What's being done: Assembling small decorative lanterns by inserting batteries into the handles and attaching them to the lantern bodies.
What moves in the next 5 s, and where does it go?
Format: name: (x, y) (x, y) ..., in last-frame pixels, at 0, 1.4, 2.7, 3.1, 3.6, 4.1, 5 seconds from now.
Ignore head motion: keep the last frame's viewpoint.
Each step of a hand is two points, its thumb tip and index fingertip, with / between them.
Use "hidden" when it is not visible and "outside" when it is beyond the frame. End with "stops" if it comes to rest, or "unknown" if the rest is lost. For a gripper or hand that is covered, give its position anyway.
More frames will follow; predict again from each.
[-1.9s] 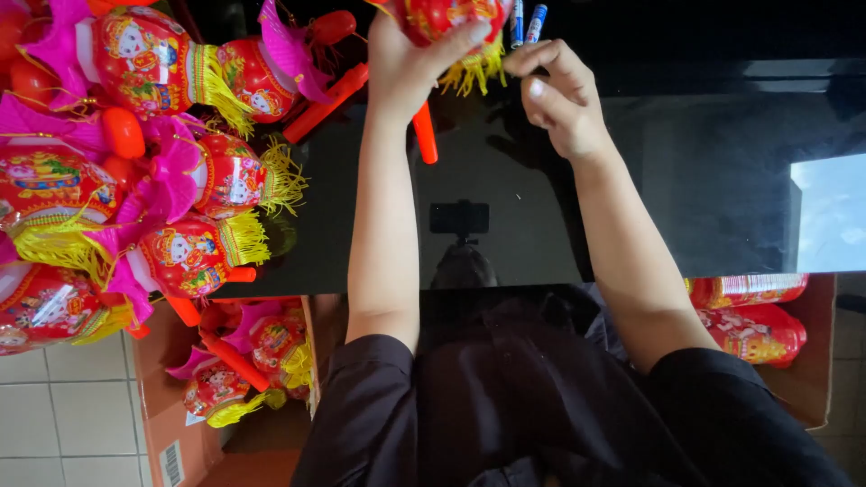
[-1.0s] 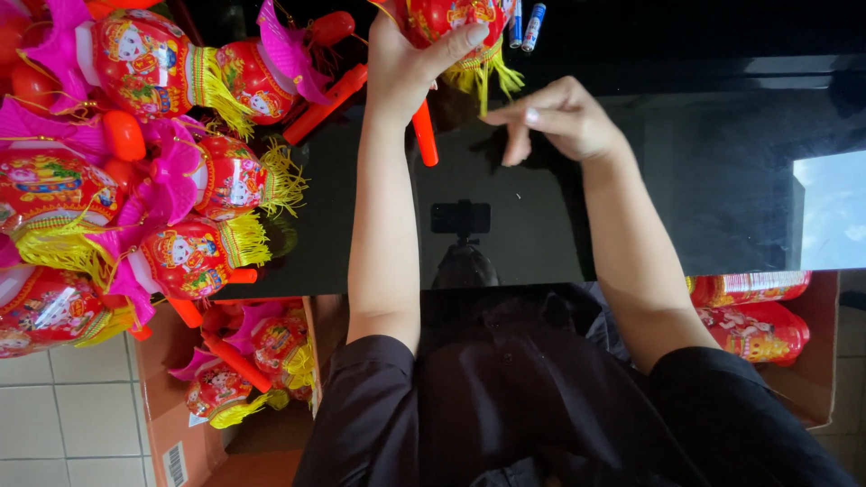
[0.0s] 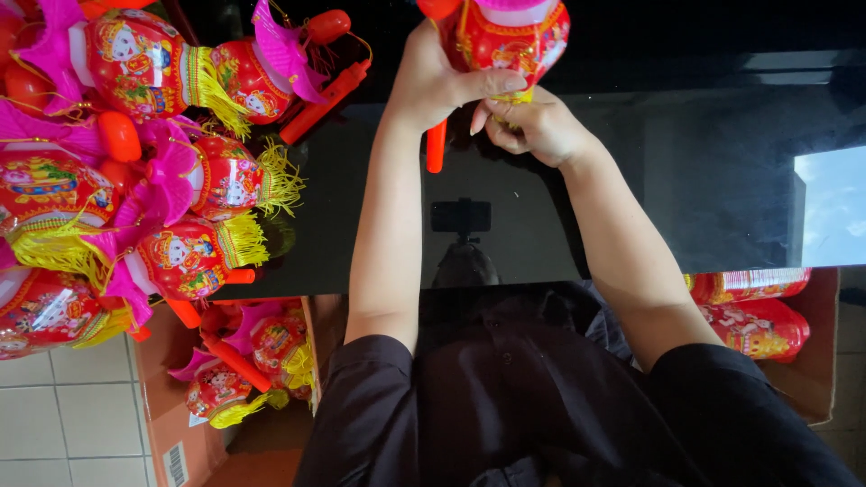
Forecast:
red lantern with pink roof and yellow tassel: (511, 37) (525, 49) (557, 282) (510, 336) (440, 143) (439, 96) (451, 95)
red tubular lantern handle: (436, 143) (399, 164) (652, 223) (576, 186) (555, 107) (525, 84) (531, 79)
left hand: (519, 81)/(505, 17) (487, 89)/(465, 12) (378, 290)/(329, 125) (459, 330)/(473, 232) (425, 156)/(446, 104) (412, 92)/(447, 73) (430, 102)/(449, 50)
right hand: (491, 98)/(477, 129) (528, 97)/(544, 17) (636, 257)/(624, 166) (576, 205)/(570, 169) (569, 78)/(535, 84) (532, 60)/(502, 65) (539, 53)/(507, 57)

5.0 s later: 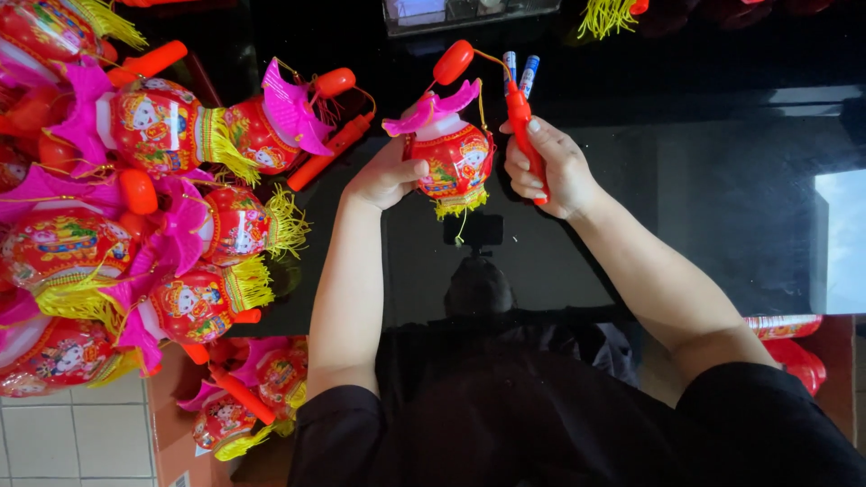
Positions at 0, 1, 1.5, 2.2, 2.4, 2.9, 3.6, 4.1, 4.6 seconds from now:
red lantern with pink roof and yellow tassel: (451, 160) (451, 161) (451, 160) (450, 154) (447, 152) (456, 229) (404, 184) (374, 176) (374, 176)
red tubular lantern handle: (526, 145) (527, 146) (526, 145) (532, 141) (529, 153) (530, 219) (508, 167) (516, 146) (503, 149)
left hand: (430, 168)/(449, 117) (430, 160)/(441, 110) (435, 158)/(441, 105) (445, 156)/(460, 124) (456, 190)/(457, 133) (445, 258)/(458, 277) (425, 201)/(389, 178) (526, 166)/(484, 124) (465, 107)/(485, 98)
right hand: (533, 122)/(504, 124) (529, 124)/(502, 123) (534, 122)/(501, 120) (542, 114)/(497, 118) (536, 127)/(500, 120) (521, 253)/(524, 259) (511, 145)/(492, 132) (523, 154)/(510, 122) (510, 173)/(517, 143)

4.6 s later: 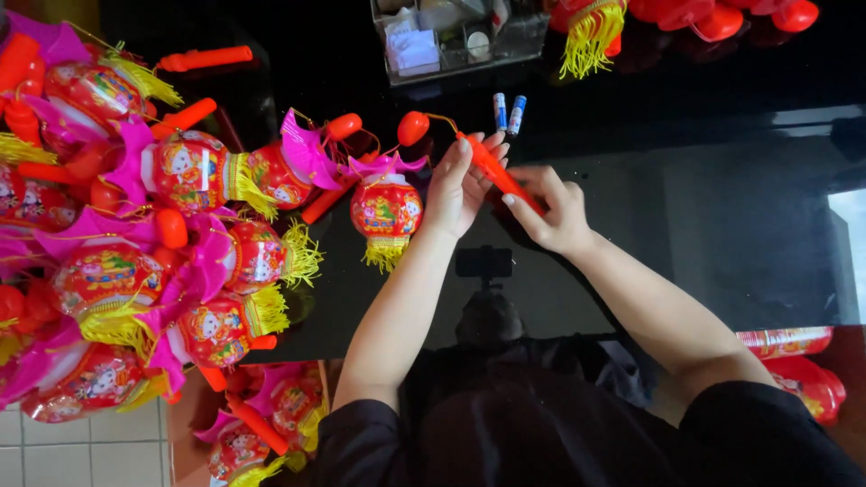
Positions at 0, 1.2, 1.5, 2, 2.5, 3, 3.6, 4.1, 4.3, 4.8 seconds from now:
red tubular lantern handle: (501, 177) (508, 180) (510, 182) (510, 176) (511, 174) (512, 169) (514, 170) (506, 150) (484, 165) (472, 168)
left hand: (464, 142)/(482, 133) (461, 144)/(477, 141) (462, 144)/(478, 143) (459, 142)/(475, 137) (459, 138)/(473, 134) (455, 135)/(468, 133) (462, 137)/(472, 134) (466, 143)/(471, 148) (480, 149)/(466, 148) (460, 140)/(465, 152)
right hand: (508, 198)/(512, 171) (521, 210)/(536, 202) (520, 225)/(533, 200) (529, 203)/(534, 188) (525, 197)/(531, 162) (520, 185)/(532, 152) (527, 177)/(523, 169) (519, 175)/(516, 152) (501, 202)/(499, 167) (488, 116)/(503, 91)

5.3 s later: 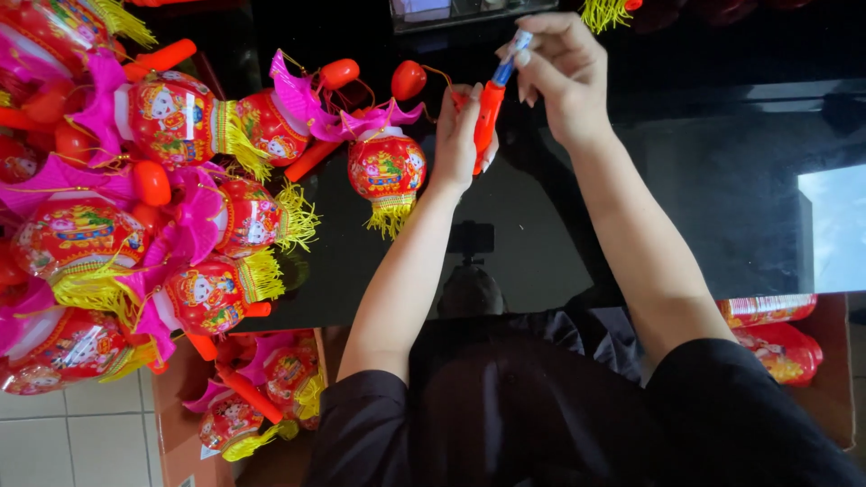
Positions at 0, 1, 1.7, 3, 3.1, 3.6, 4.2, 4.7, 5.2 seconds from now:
red tubular lantern handle: (486, 124) (494, 134) (483, 130) (503, 130) (503, 128) (517, 126) (529, 137) (521, 135) (516, 136)
blue and white AA battery: (518, 43) (529, 62) (494, 92) hidden hidden hidden hidden hidden hidden
left hand: (478, 94)/(479, 105) (489, 107)/(482, 110) (475, 96)/(473, 105) (478, 102)/(484, 75) (475, 101)/(480, 76) (490, 108)/(489, 84) (496, 114)/(499, 86) stops
right hand: (518, 51)/(524, 29) (532, 72)/(533, 58) (500, 101)/(495, 51) (507, 142)/(502, 122) (509, 140)/(505, 119) (511, 135)/(518, 113) (520, 141)/(533, 128) (514, 148)/(533, 131) (507, 147)/(521, 133)

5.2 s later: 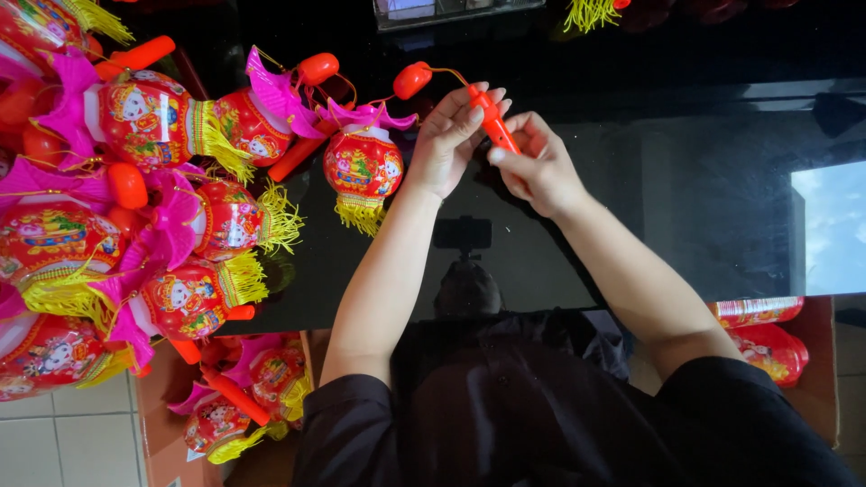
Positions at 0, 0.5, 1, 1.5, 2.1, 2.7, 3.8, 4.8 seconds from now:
red lantern with pink roof and yellow tassel: (363, 166) (363, 166) (363, 166) (363, 166) (363, 166) (363, 166) (363, 166) (538, 234)
red tubular lantern handle: (503, 139) (504, 138) (499, 140) (506, 152) (499, 154) (498, 151) (507, 135) (633, 140)
left hand: (479, 114)/(484, 89) (482, 118)/(486, 91) (483, 120)/(484, 99) (481, 121)/(490, 96) (483, 117)/(488, 105) (486, 121)/(485, 110) (499, 109)/(506, 110) (474, 263)/(478, 121)
right hand: (494, 151)/(509, 137) (490, 146)/(514, 137) (491, 148)/(504, 137) (505, 139)/(491, 131) (502, 140)/(482, 130) (503, 137)/(480, 157) (510, 135)/(491, 145) (644, 173)/(603, 88)

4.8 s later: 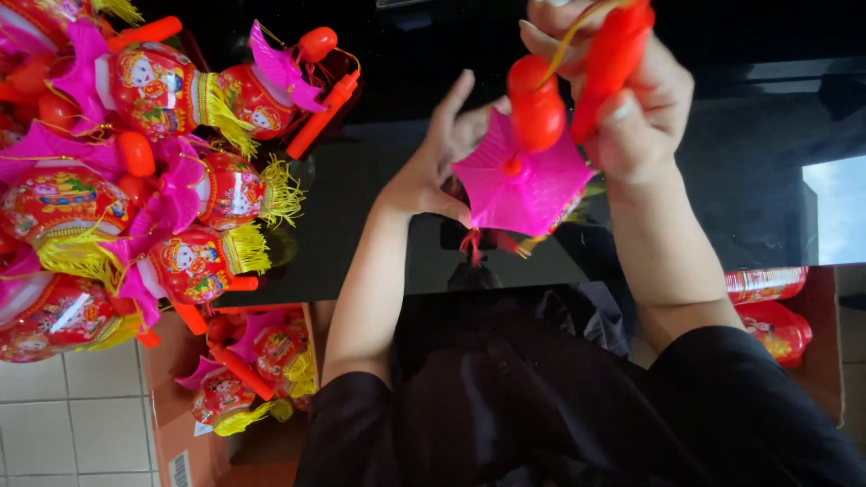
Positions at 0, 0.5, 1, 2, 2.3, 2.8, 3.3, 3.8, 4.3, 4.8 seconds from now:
red lantern with pink roof and yellow tassel: (525, 183) (440, 121) (440, 124) (435, 145) (457, 190) (461, 185) (454, 150) (408, 116) (391, 106) (391, 106)
red tubular lantern handle: (609, 70) (550, 78) (519, 112) (537, 141) (534, 168) (532, 163) (521, 139) (521, 108) (531, 99) (523, 122)
left hand: (465, 218)/(468, 77) (437, 148)/(446, 97) (452, 139)/(451, 99) (452, 151)/(417, 86) (439, 212)/(444, 202) (431, 207)/(451, 198) (464, 186)/(440, 116) (417, 118)/(360, 97) (503, 85)/(501, 67) (516, 92)/(525, 84)
right hand: (619, 101)/(580, 21) (565, 55)/(533, 43) (527, 97)/(501, 104) (534, 150)/(521, 125) (541, 216)/(516, 206) (535, 215)/(511, 200) (522, 136)/(516, 121) (525, 80)/(497, 84) (537, 88)/(517, 94) (526, 109)/(507, 121)

